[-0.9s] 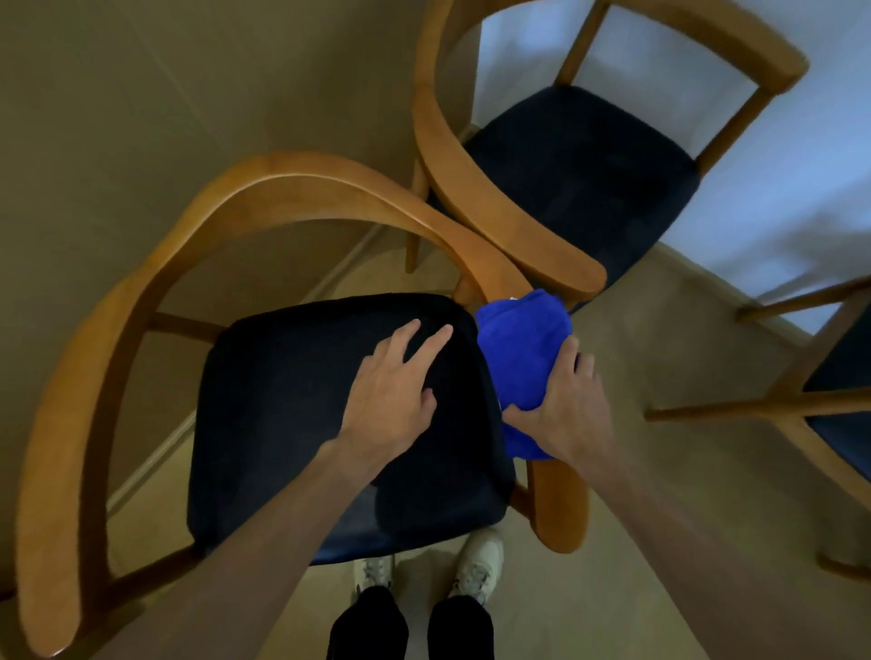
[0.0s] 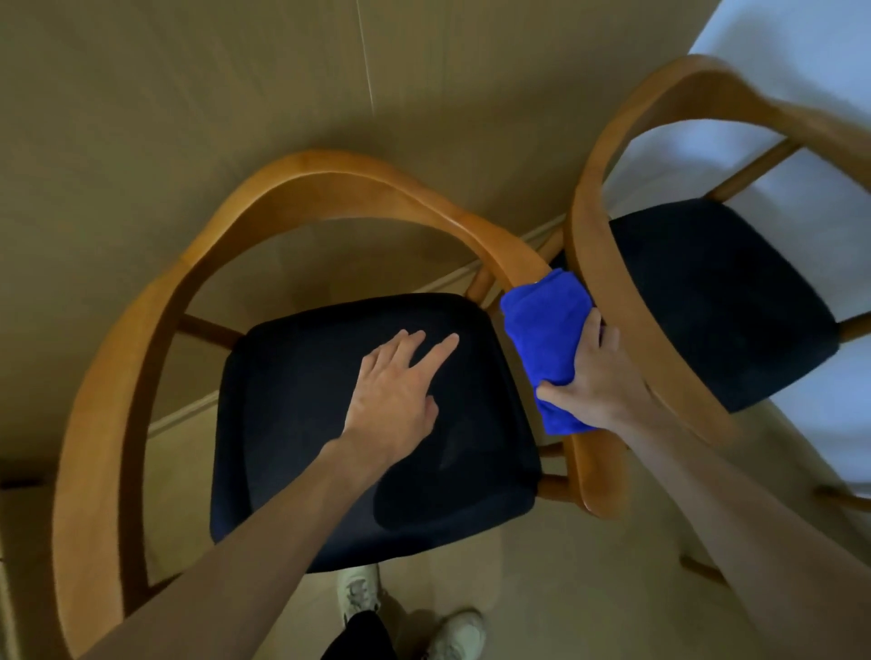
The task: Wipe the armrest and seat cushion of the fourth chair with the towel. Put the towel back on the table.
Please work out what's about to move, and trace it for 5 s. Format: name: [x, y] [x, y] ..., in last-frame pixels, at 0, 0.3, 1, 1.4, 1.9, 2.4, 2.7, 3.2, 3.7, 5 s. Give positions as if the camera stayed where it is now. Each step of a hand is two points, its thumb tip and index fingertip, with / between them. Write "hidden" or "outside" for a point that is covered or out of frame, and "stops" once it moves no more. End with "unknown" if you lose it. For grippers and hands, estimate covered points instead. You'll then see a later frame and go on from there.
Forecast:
blue towel: [550, 340] [549, 338] outside hidden hidden hidden hidden hidden hidden hidden
left hand: [431, 390]/[449, 323] [457, 415]/[473, 346] unknown
right hand: [532, 386]/[593, 311] [540, 389]/[579, 327] outside unknown

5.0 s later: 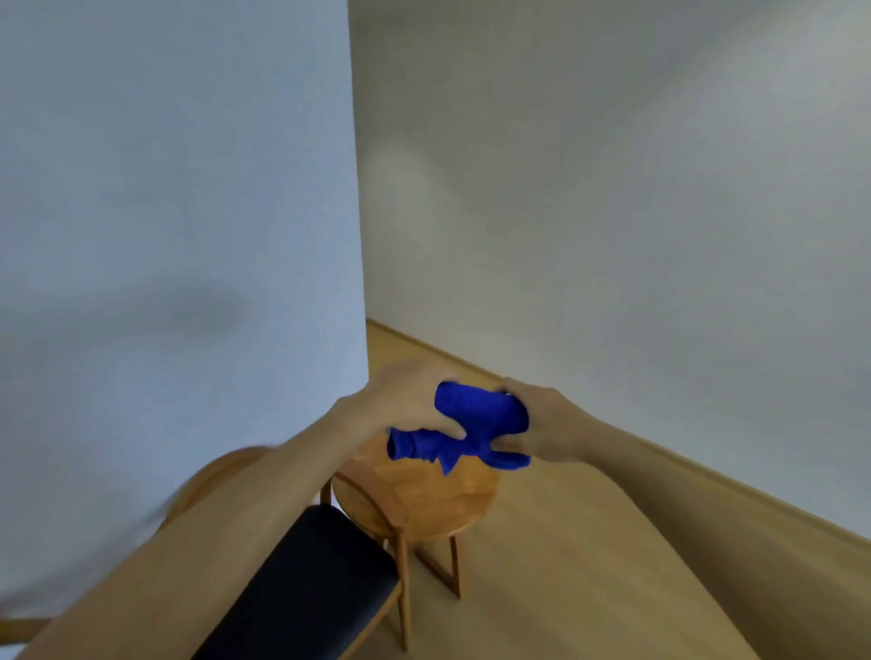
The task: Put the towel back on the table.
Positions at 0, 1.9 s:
blue towel: [467, 425] [441, 464]
left hand: [468, 433]/[448, 404] [421, 485]/[409, 494]
right hand: [491, 446]/[489, 411] [462, 452]/[453, 445]

